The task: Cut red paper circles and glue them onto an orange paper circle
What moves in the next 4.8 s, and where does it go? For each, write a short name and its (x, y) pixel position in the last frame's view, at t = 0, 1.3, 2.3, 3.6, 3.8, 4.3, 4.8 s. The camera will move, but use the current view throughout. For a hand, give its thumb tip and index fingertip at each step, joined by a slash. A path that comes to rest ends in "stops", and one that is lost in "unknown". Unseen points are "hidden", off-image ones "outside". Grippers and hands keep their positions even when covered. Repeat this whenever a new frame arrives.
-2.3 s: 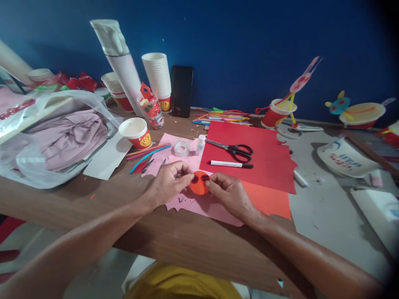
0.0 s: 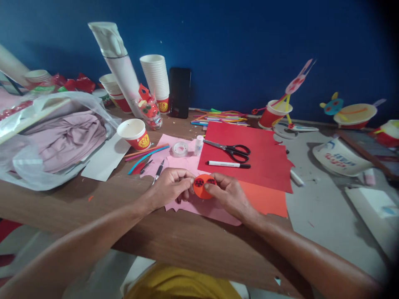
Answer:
left hand: (196, 182)/(197, 186) (197, 184)/(196, 187) (196, 185)/(193, 190) (199, 182)/(197, 187) (197, 179)/(193, 184) (197, 181)/(192, 187) (195, 177)/(189, 182)

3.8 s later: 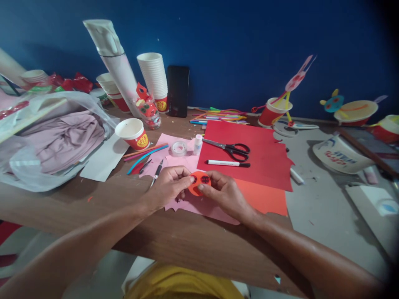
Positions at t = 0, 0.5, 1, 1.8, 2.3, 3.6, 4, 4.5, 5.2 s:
right hand: (200, 185)/(196, 182) (203, 181)/(207, 190) (202, 180)/(199, 182) (206, 177)/(206, 190) (205, 179)/(206, 192) (203, 180)/(203, 192) (202, 181)/(200, 190) (203, 186)/(201, 189) (204, 184)/(200, 185)

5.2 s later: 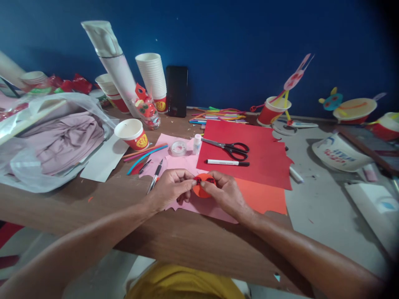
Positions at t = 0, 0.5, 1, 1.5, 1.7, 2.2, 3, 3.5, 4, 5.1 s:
orange paper circle with red eyes: (203, 185) (202, 186) (203, 186) (203, 187) (201, 187) (199, 184) (202, 196) (203, 201) stops
left hand: (197, 182)/(196, 185) (196, 182)/(195, 185) (192, 183)/(197, 185) (197, 182)/(195, 187) (195, 182)/(194, 188) (192, 178)/(190, 182) (197, 190)/(196, 194) (192, 199)/(191, 207) (200, 224)/(193, 222) (201, 224)/(196, 221)
right hand: (203, 183)/(199, 184) (201, 182)/(198, 184) (201, 182)/(199, 185) (201, 183)/(200, 187) (199, 183)/(199, 187) (215, 162)/(210, 170) (205, 184)/(198, 176) (204, 189)/(197, 181) (204, 189)/(197, 183) (213, 186)/(202, 185)

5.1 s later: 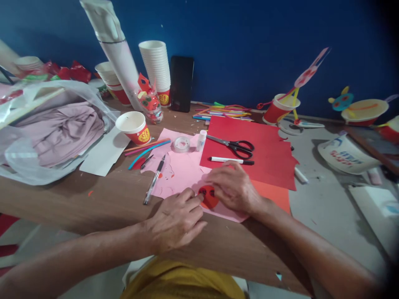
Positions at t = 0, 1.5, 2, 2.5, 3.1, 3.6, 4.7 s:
clear pen with black grip: (155, 179) (155, 179) (155, 179) (231, 167) (246, 188) (248, 198) (245, 202)
right hand: (217, 183)/(207, 183) (191, 172)/(184, 177) (151, 168)/(152, 171) (213, 170)/(214, 170) (221, 186)/(217, 179) (213, 189)/(214, 191) (211, 191)/(213, 194)

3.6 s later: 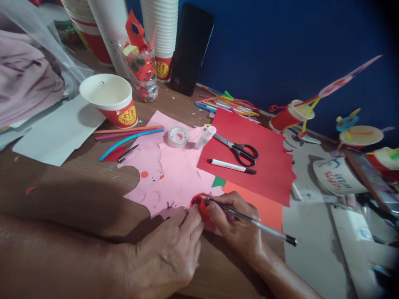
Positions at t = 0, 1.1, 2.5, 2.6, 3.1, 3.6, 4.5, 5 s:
right hand: (211, 203)/(212, 205) (208, 205)/(209, 208) (213, 200)/(213, 202) (212, 200)/(213, 203) (212, 203)/(213, 205) (216, 202)/(216, 201) (212, 204)/(213, 207) (218, 201)/(220, 203)

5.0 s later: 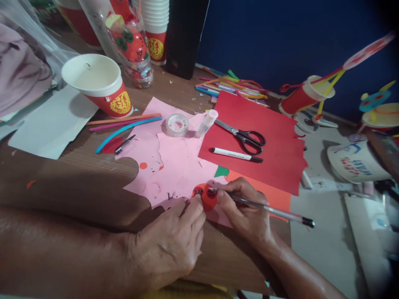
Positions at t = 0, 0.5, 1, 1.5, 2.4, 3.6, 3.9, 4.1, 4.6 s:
clear pen with black grip: (261, 207) (258, 211) (256, 213) (279, 207) (252, 204) (250, 205) (248, 207) (247, 207) (273, 189)
left hand: (203, 242)/(200, 219) (203, 243)/(200, 221) (203, 244)/(199, 221) (203, 245)/(199, 219) (187, 235)/(197, 221) (183, 230)/(198, 217) (185, 233)/(198, 218) (186, 235)/(199, 219) (158, 193)/(170, 186)
right hand: (221, 192)/(222, 193) (217, 192)/(218, 197) (214, 195)/(216, 199) (233, 184)/(234, 180) (213, 190)/(215, 195) (212, 192)/(213, 195) (210, 193)/(210, 194) (210, 194)/(210, 196) (238, 173)/(239, 171)

